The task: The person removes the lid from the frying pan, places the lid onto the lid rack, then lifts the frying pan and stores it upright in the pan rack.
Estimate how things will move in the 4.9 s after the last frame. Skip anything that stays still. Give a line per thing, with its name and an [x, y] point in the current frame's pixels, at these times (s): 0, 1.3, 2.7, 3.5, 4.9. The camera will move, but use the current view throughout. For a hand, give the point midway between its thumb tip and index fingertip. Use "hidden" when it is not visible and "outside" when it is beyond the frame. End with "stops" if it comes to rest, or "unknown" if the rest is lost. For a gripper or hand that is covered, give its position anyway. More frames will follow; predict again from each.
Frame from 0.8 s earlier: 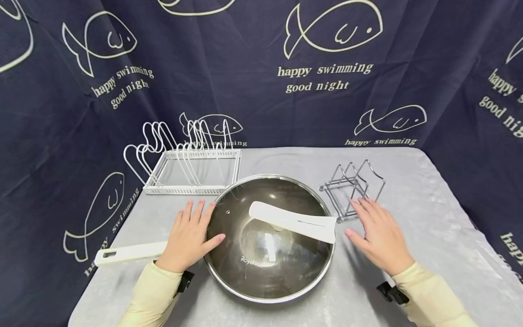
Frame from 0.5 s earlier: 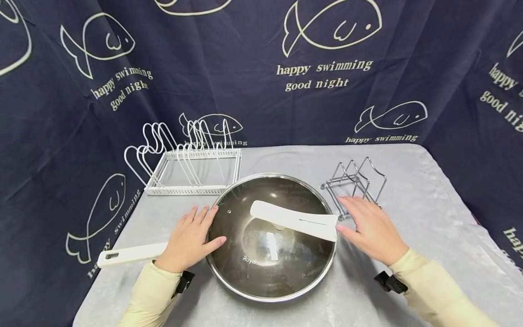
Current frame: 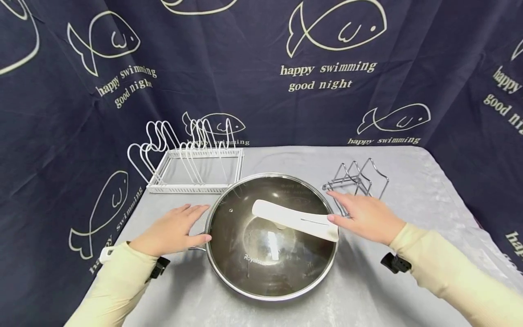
glass lid with white handle: [272, 235] [272, 235] [271, 235] [269, 236] [280, 226]
left hand: [213, 222] [182, 246] [174, 253] [174, 256] [182, 253]
right hand: [333, 204] [313, 228] [308, 227] [306, 227] [319, 219]

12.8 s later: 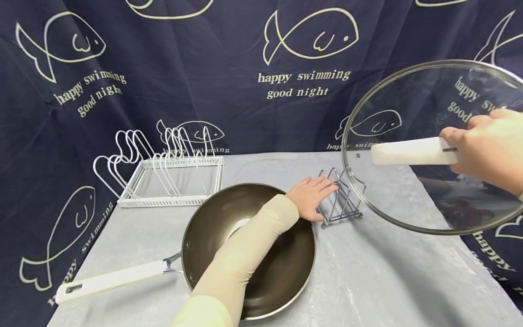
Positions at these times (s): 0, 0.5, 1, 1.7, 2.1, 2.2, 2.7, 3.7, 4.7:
glass lid with white handle: hidden [433, 157] [428, 161] [423, 164] [423, 168] [422, 168] [412, 170] [406, 169] [397, 164]

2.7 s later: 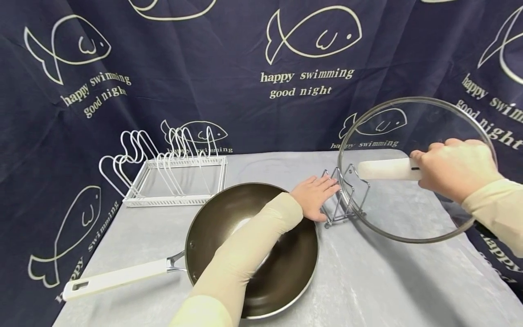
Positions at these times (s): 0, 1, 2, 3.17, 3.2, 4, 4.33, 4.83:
glass lid with white handle: [417, 169] [411, 168] [402, 163] stops
right hand: [435, 171] [425, 167] [417, 162] [415, 164] [415, 165] [417, 165] [412, 163] [390, 166]

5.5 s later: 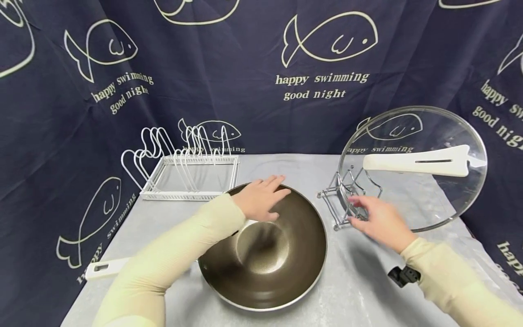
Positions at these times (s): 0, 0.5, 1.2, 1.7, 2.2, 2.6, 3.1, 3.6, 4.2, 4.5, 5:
dark frying pan with white handle: [262, 245] [262, 245] [262, 245] [262, 244] [267, 236] [269, 232] [270, 229] [272, 223] [276, 210] stops
left hand: [289, 203] [240, 216] [166, 247] unknown
right hand: [354, 209] [341, 232] [329, 244] [329, 242] [332, 232] [332, 234] [332, 246] [335, 235] [337, 217] [337, 223] [336, 216]

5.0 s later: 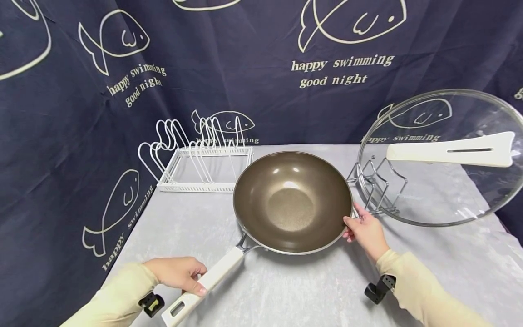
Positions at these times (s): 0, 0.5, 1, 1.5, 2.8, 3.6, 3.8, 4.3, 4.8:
dark frying pan with white handle: [293, 202] [292, 201] [292, 197] [292, 193] [292, 180] [294, 169] [294, 168] [296, 164] [295, 162]
left hand: [206, 295] [232, 286] [243, 288] [257, 288] [293, 272] [298, 254] [300, 251] [302, 244] [305, 239]
right hand: [356, 211] [350, 222] [348, 217] [348, 215] [341, 205] [340, 195] [340, 194] [340, 188] [338, 189]

